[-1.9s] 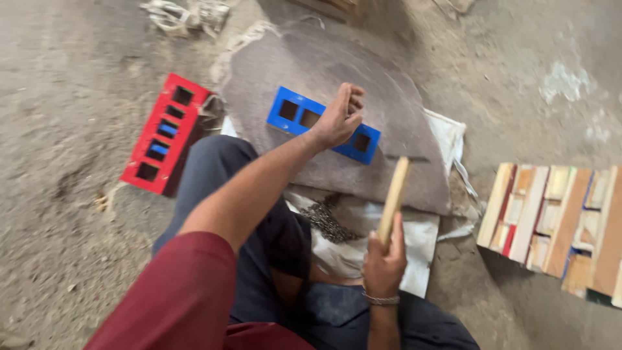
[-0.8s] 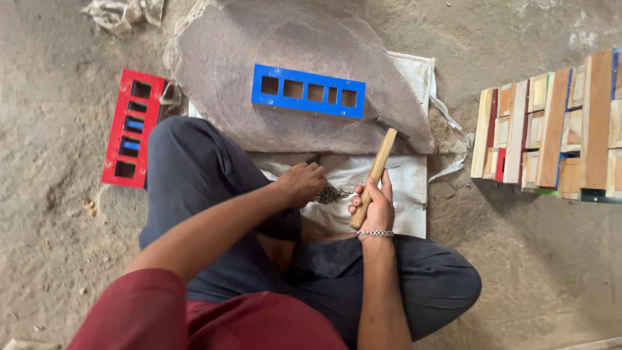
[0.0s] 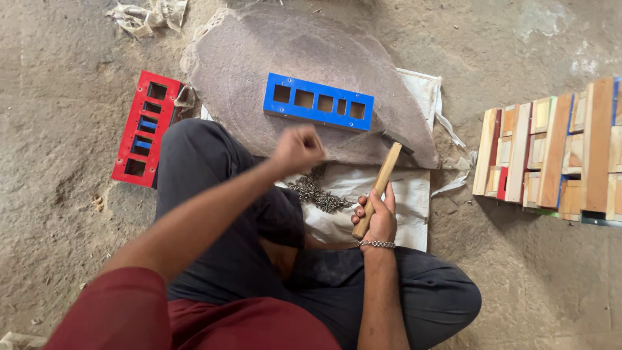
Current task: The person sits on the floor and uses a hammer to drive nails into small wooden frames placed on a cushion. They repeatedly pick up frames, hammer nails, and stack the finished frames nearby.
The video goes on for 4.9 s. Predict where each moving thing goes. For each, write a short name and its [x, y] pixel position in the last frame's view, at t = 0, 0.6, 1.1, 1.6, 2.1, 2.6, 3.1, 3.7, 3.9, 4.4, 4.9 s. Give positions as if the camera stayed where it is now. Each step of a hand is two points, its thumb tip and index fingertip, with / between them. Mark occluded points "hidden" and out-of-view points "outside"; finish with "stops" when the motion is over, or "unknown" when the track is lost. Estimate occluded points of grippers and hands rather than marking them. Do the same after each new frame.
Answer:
hammer with wooden handle: [382, 182] [383, 183] [383, 181] [363, 157] [325, 126] [318, 114] [315, 109] [315, 114] [320, 107] [331, 83] [306, 111]
left hand: [326, 152]/[316, 153] [289, 76]/[290, 72] [287, 79]/[290, 76] [284, 82]/[292, 78] [291, 79]/[295, 78] [291, 82]/[288, 54] [291, 81]/[283, 53] [291, 82]/[282, 53] [291, 84]/[281, 55] [285, 81]/[278, 54] [276, 74]/[274, 55]
right hand: [374, 192]/[385, 177] [375, 193]/[386, 179] [374, 192]/[387, 177] [347, 198]/[369, 175] [320, 171]/[336, 142] [315, 154]/[327, 125] [313, 150]/[323, 119] [314, 154]/[324, 124] [314, 150]/[327, 121] [329, 139]/[349, 107] [304, 150]/[315, 123]

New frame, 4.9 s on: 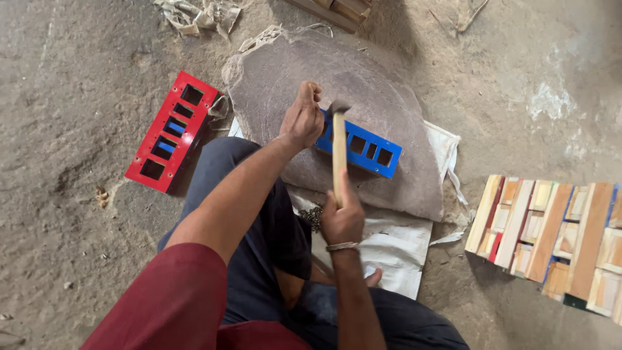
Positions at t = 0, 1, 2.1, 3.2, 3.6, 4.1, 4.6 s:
hammer with wooden handle: [340, 153] [383, 230] [377, 229] [375, 229] [374, 229] [372, 227] [384, 205]
wooden box with blue cut-out top: [351, 143] [347, 138] [319, 142] [311, 139] stops
left hand: [315, 107]/[318, 89] [321, 144]/[349, 105] [319, 152]/[343, 122] [343, 207]/[343, 203] [343, 131]/[347, 128] [349, 140]/[350, 137] [349, 142]/[353, 139]
right hand: [330, 189]/[347, 166] [361, 250]/[386, 236] [358, 242]/[380, 231] [358, 242]/[379, 229] [355, 242]/[377, 230] [353, 243]/[376, 231] [359, 237]/[386, 222]

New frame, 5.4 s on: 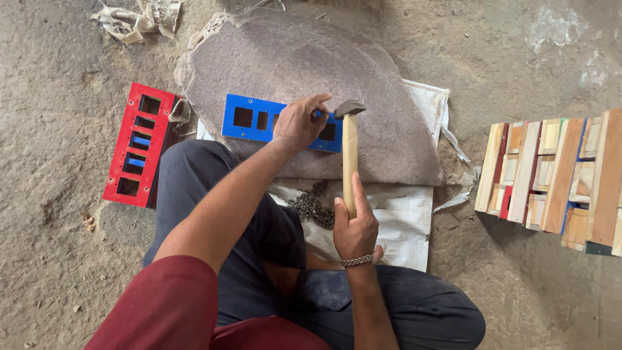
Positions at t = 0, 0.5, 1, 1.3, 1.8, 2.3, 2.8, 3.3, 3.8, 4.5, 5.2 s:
hammer with wooden handle: [350, 158] [350, 155] [352, 160] [436, 130] [352, 141] [364, 161] [378, 199] [374, 198] [373, 198] [384, 201] [385, 196]
wooden box with blue cut-out top: [283, 123] [283, 123] [283, 123] [284, 124] [285, 124] [284, 122] [283, 120] [283, 120] [283, 120] [316, 128] [319, 128]
left hand: [326, 118]/[329, 96] [324, 117]/[326, 89] [325, 118]/[327, 86] [316, 111]/[315, 88] [315, 113]/[315, 91] [314, 113]/[315, 92] [322, 216]/[326, 209] [316, 211]/[317, 210] [263, 96]/[263, 97] [284, 99]/[282, 95] [286, 108]/[289, 103]
right hand: [338, 199]/[355, 173] [343, 196]/[360, 169] [341, 197]/[359, 170] [393, 194]/[430, 170] [340, 189]/[360, 166] [348, 204]/[371, 181] [363, 213]/[382, 196] [361, 211]/[379, 195] [360, 210]/[379, 195] [371, 210]/[390, 199] [360, 217]/[392, 200]

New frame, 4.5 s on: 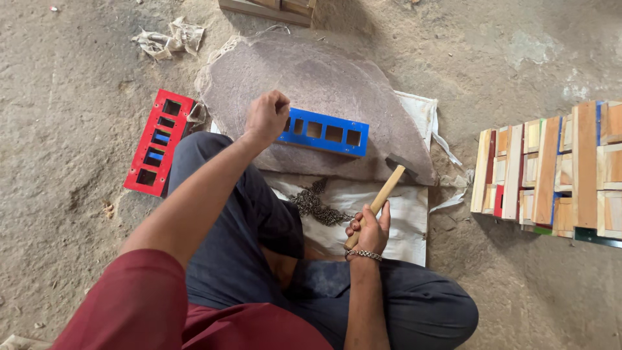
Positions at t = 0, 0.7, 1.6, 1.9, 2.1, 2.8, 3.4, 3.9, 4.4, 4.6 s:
hammer with wooden handle: [380, 199] [374, 186] [301, 134] [300, 133] [300, 135] [308, 106] [305, 112] [306, 125] [378, 179] [397, 194]
left hand: [287, 105]/[286, 102] [289, 113]/[292, 109] [292, 109]/[284, 83] [292, 109]/[283, 82] [292, 110]/[282, 83] [286, 110]/[275, 81] [278, 103]/[273, 88] [278, 101]/[275, 87] [304, 121]/[296, 94] [310, 153]/[323, 112]
right hand: [367, 207]/[386, 200] [356, 210]/[386, 195] [313, 180]/[325, 151] [312, 180]/[325, 152] [312, 180]/[324, 152] [324, 165]/[343, 135] [315, 171]/[331, 147] [313, 171]/[329, 149] [357, 215]/[380, 195] [364, 216]/[386, 203]

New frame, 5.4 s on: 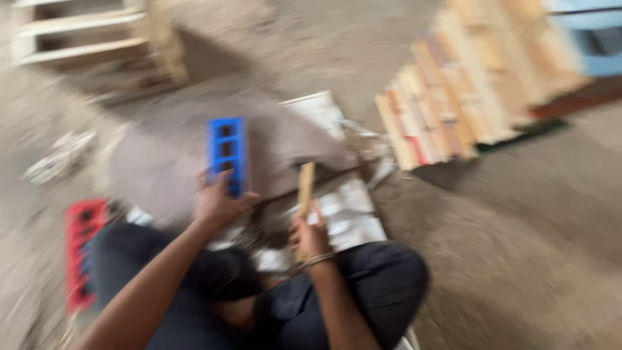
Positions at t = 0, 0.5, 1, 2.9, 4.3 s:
wooden box with blue cut-out top: [227, 158] [234, 170] [284, 199] hidden hidden
left hand: [253, 198]/[225, 169] [249, 216]/[242, 181] [275, 228]/[251, 193] [273, 283]/[272, 270] [263, 242]/[260, 237]
right hand: [294, 216]/[311, 200] [286, 216]/[312, 193] [305, 233]/[311, 212] [497, 220]/[522, 214] [389, 186]/[413, 173]

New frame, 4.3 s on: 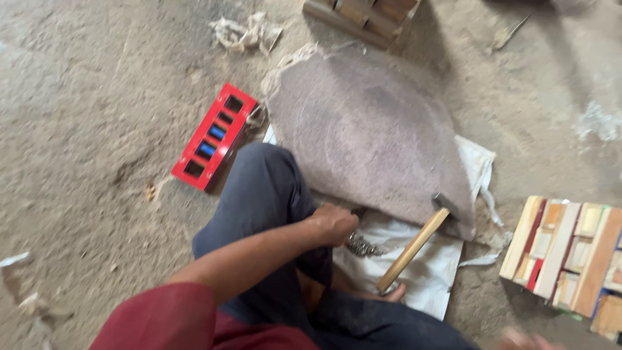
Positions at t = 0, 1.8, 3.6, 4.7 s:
hammer with wooden handle: [416, 245] hidden [378, 243] [356, 197]
plain open wooden box: hidden [350, 133] hidden [393, 168]
left hand: [347, 238]/[346, 231] [339, 123]/[340, 114] unknown
right hand: [498, 290]/[531, 300] [408, 164]/[416, 166] [359, 231]/[359, 230] [346, 221]/[369, 209]

